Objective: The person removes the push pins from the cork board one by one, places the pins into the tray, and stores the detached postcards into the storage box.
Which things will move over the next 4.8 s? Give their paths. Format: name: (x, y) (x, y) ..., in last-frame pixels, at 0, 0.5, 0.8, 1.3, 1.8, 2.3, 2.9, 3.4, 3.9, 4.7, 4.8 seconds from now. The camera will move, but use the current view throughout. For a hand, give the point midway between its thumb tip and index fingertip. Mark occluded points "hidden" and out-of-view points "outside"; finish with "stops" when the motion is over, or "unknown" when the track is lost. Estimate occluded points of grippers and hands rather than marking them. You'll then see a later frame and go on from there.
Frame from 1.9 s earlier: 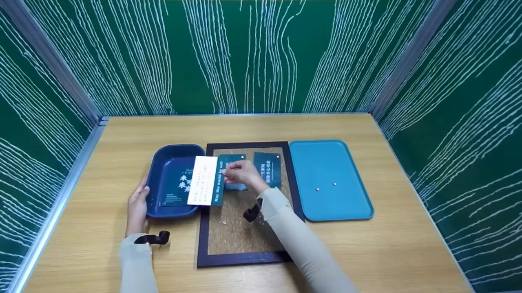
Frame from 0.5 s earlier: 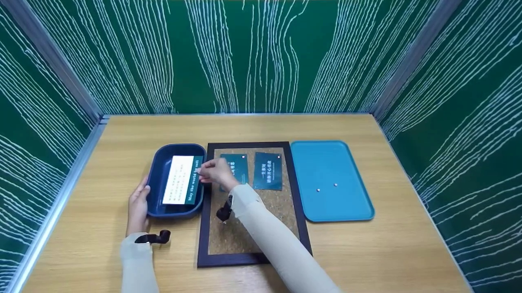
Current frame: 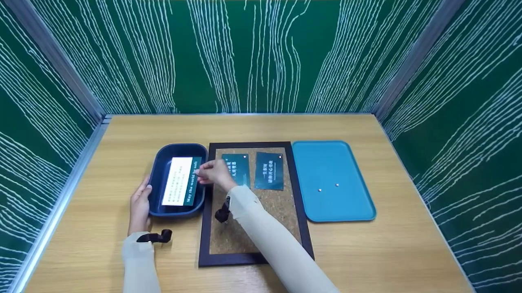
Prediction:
left hand: (160, 178) (159, 178) (160, 179) (159, 178) (160, 178) (158, 177) (154, 175) (169, 170) (200, 163) (262, 164) (268, 165)
right hand: (208, 169) (204, 169) (203, 170) (202, 172) (204, 172) (206, 171) (212, 168) (227, 165) (250, 159) (282, 155) (284, 154)

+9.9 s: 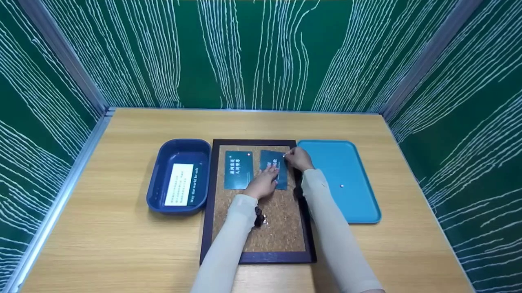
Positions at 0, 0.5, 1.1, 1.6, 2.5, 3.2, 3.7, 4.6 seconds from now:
small metal push pin: (284, 155) (284, 156) (284, 155) (284, 155) (282, 156) (284, 157) (289, 155) (311, 156)
right hand: (299, 156) (297, 156) (296, 155) (295, 156) (294, 154) (296, 156) (301, 155) (323, 156)

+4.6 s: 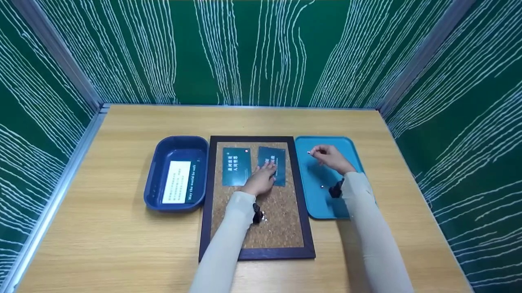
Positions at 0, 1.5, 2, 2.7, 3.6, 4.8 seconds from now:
small metal push pin: (309, 152) (326, 157) (328, 159) (328, 178) (328, 178) hidden
right hand: (321, 152) (339, 156) (341, 158) (343, 159) (340, 154) (317, 148)

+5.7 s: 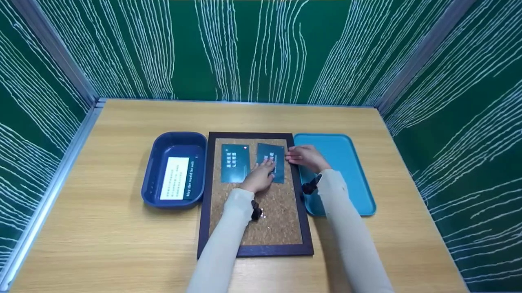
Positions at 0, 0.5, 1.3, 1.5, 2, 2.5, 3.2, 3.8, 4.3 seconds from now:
right hand: (301, 147) (299, 148) (300, 148) (298, 148) (296, 149) (294, 150) stops

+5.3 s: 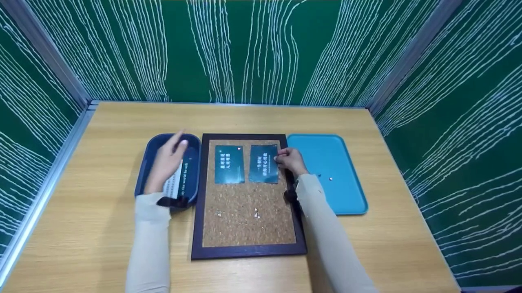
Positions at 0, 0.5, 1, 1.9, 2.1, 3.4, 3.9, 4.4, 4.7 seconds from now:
teal postcard with white Chinese lettering: (263, 164) (264, 163) (264, 164) (264, 164) (264, 164) (264, 158) (257, 154) (245, 153) (234, 153)
left hand: (195, 133) (143, 151) (136, 159) (151, 165) stops
right hand: (287, 155) (286, 155) (287, 155) (287, 154) (287, 154) (288, 149) (281, 144) (270, 143) (260, 143)

